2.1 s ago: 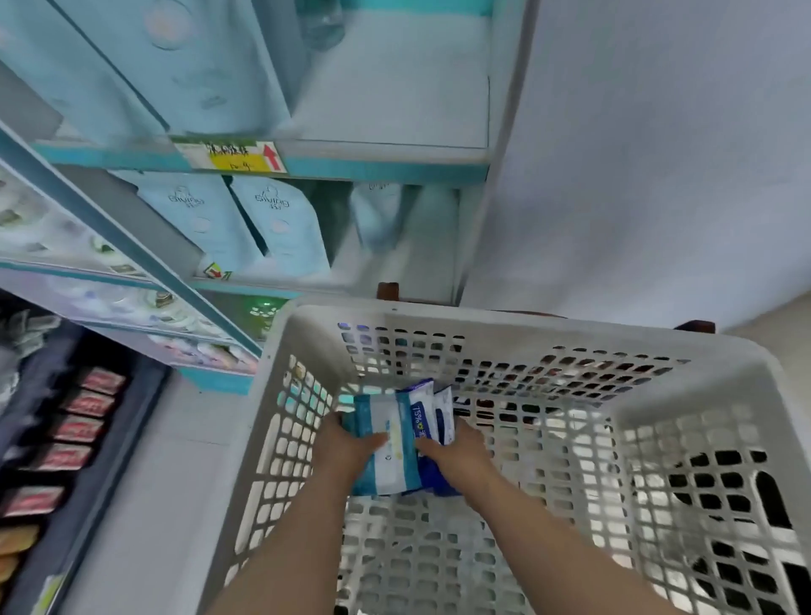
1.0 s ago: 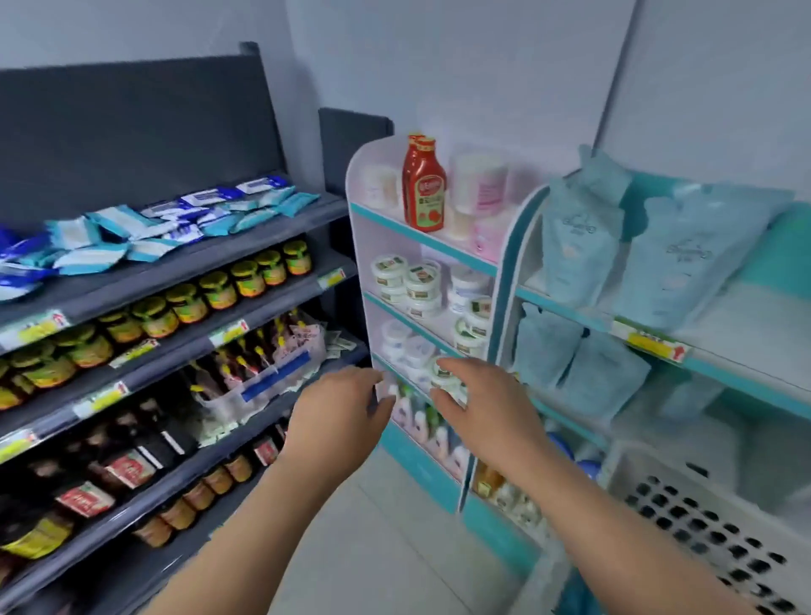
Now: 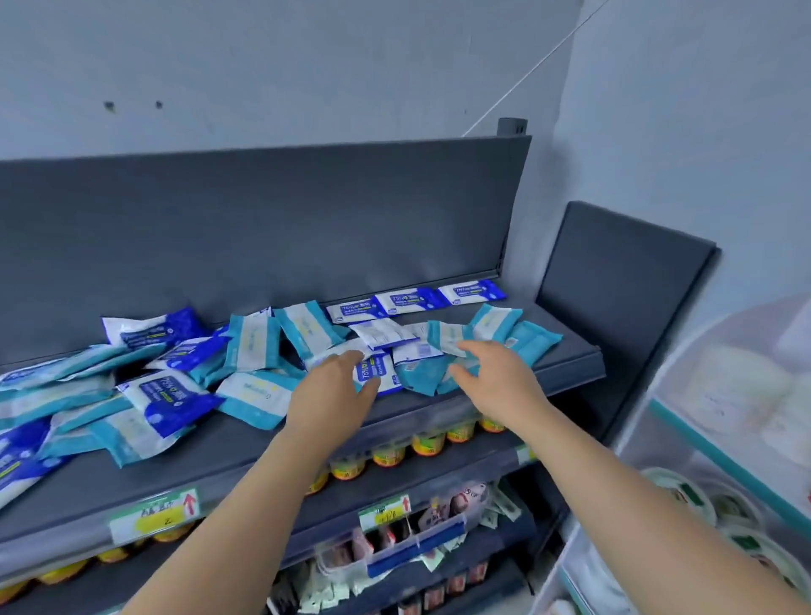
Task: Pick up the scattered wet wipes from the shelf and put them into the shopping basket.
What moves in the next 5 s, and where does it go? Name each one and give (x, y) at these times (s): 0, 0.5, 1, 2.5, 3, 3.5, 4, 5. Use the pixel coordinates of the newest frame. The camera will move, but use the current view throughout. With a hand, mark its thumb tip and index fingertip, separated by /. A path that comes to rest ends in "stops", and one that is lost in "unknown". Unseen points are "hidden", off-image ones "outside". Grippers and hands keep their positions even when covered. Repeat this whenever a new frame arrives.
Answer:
bunch of teal and white wet wipe packs: (444, 337) (421, 332) (427, 330) (481, 298) (524, 256) (706, 607) hidden hidden
left hand: (376, 373)/(360, 347) (390, 337)/(377, 339) (420, 321)/(395, 315) (471, 302)/(449, 282) (506, 261)/(486, 233) (681, 570)/(674, 488) unknown
right hand: (453, 363)/(457, 338) (433, 344)/(432, 348) (453, 339)/(447, 327) (493, 293)/(496, 268) (539, 253)/(554, 219) outside unknown

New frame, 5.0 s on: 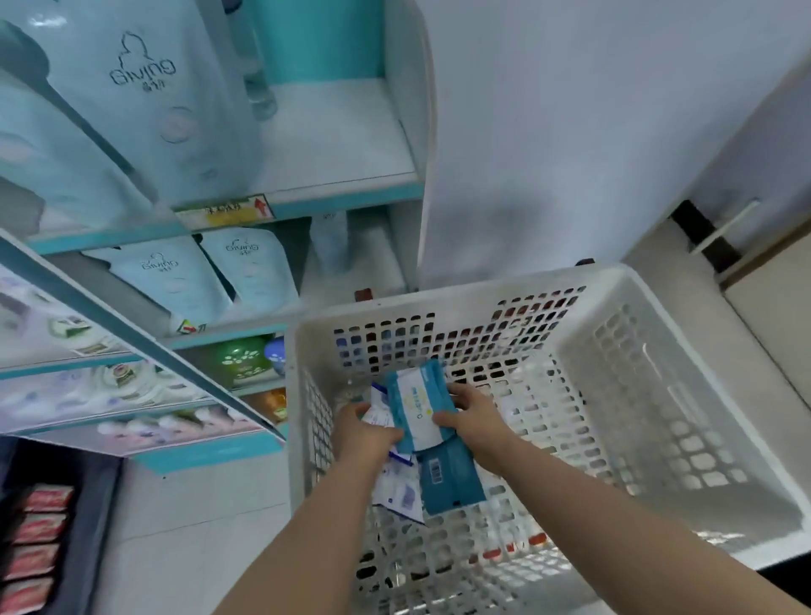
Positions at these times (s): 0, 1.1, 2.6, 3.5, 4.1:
bunch of teal and white wet wipe packs: (422, 437) (422, 484) stops
left hand: (402, 434)/(371, 409) (182, 434)/(152, 426) outside outside outside
right hand: (433, 416)/(442, 392) (233, 406)/(241, 389) outside outside outside

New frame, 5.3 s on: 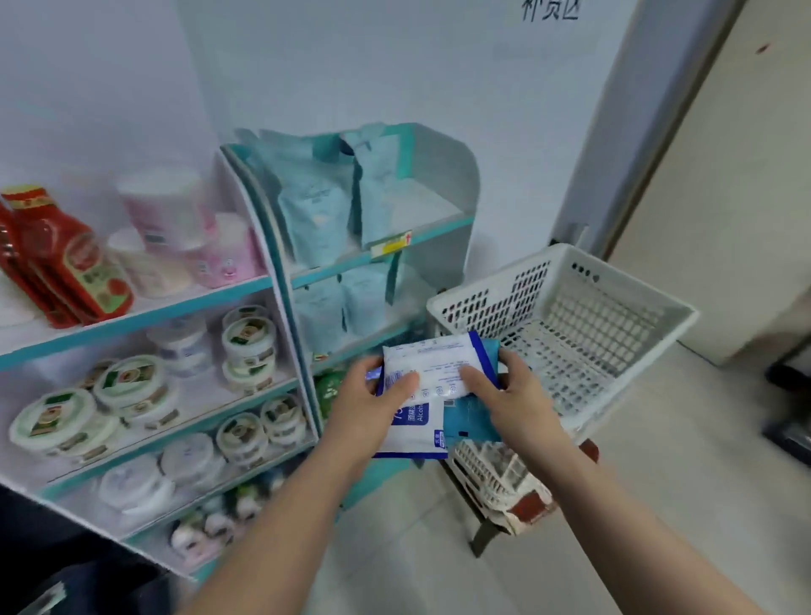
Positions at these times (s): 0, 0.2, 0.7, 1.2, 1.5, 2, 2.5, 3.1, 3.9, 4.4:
bunch of white and teal wet wipe packs: (435, 391) (541, 364) (532, 321) (494, 337) (486, 356) (502, 342) (540, 327) hidden hidden hidden
left hand: (417, 376)/(395, 357) (525, 350)/(499, 337) (520, 314)/(495, 314) (481, 338)/(460, 342) (475, 357)/(445, 367) (472, 347)/(465, 351) (433, 339)/(419, 353) outside unknown
right hand: (462, 363)/(477, 351) (566, 342)/(572, 336) (545, 307)/(548, 308) (503, 326)/(503, 325) (493, 347)/(489, 341) (492, 330)/(485, 331) (444, 302)/(420, 298) outside unknown

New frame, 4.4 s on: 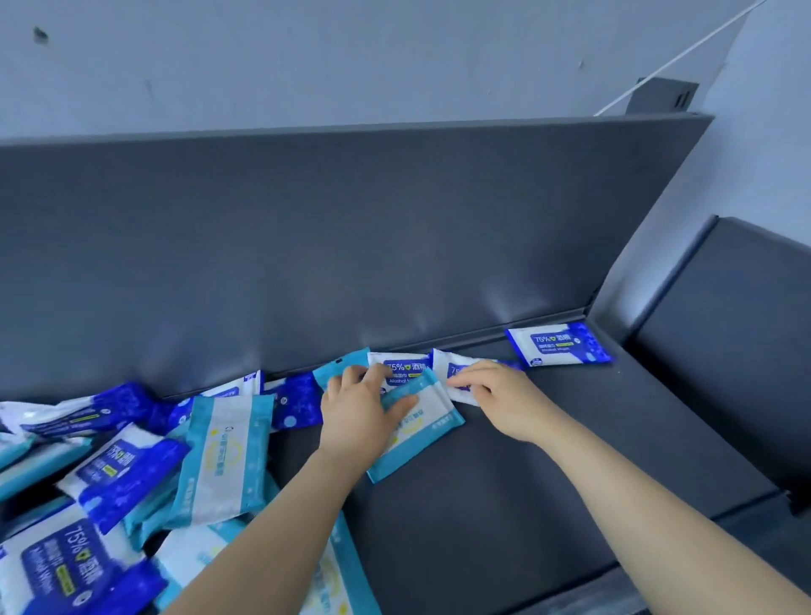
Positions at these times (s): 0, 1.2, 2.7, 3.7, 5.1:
bunch of mostly blue wet wipe packs: (418, 391) (495, 394) outside hidden hidden
left hand: (414, 390)/(388, 365) (483, 381)/(415, 373) outside unknown
right hand: (479, 382)/(447, 381) (539, 371)/(570, 355) outside unknown

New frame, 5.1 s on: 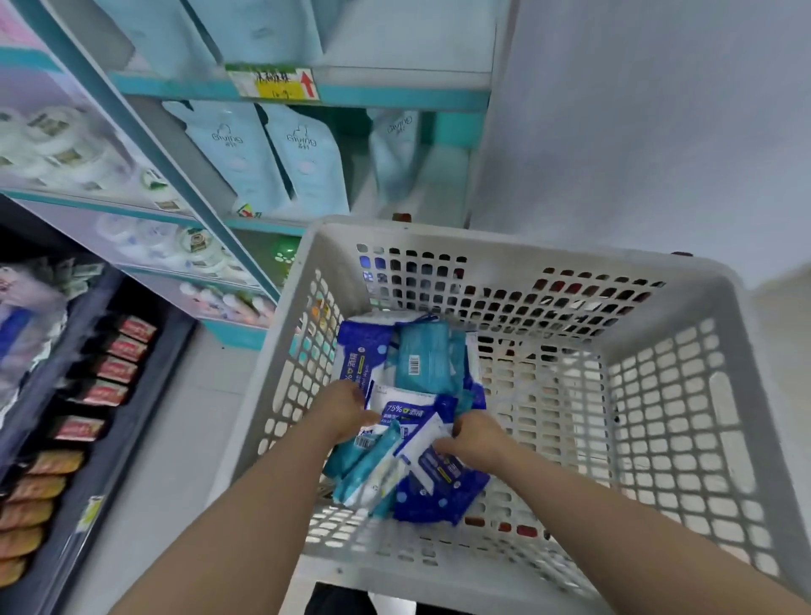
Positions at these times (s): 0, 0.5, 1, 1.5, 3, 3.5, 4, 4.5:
bunch of mostly blue wet wipe packs: (405, 457) (379, 489) hidden hidden hidden hidden hidden hidden
left hand: (378, 413)/(359, 402) (251, 305)/(254, 297) outside outside outside outside outside outside
right hand: (435, 440)/(454, 446) (279, 299)/(293, 284) outside outside outside outside outside outside

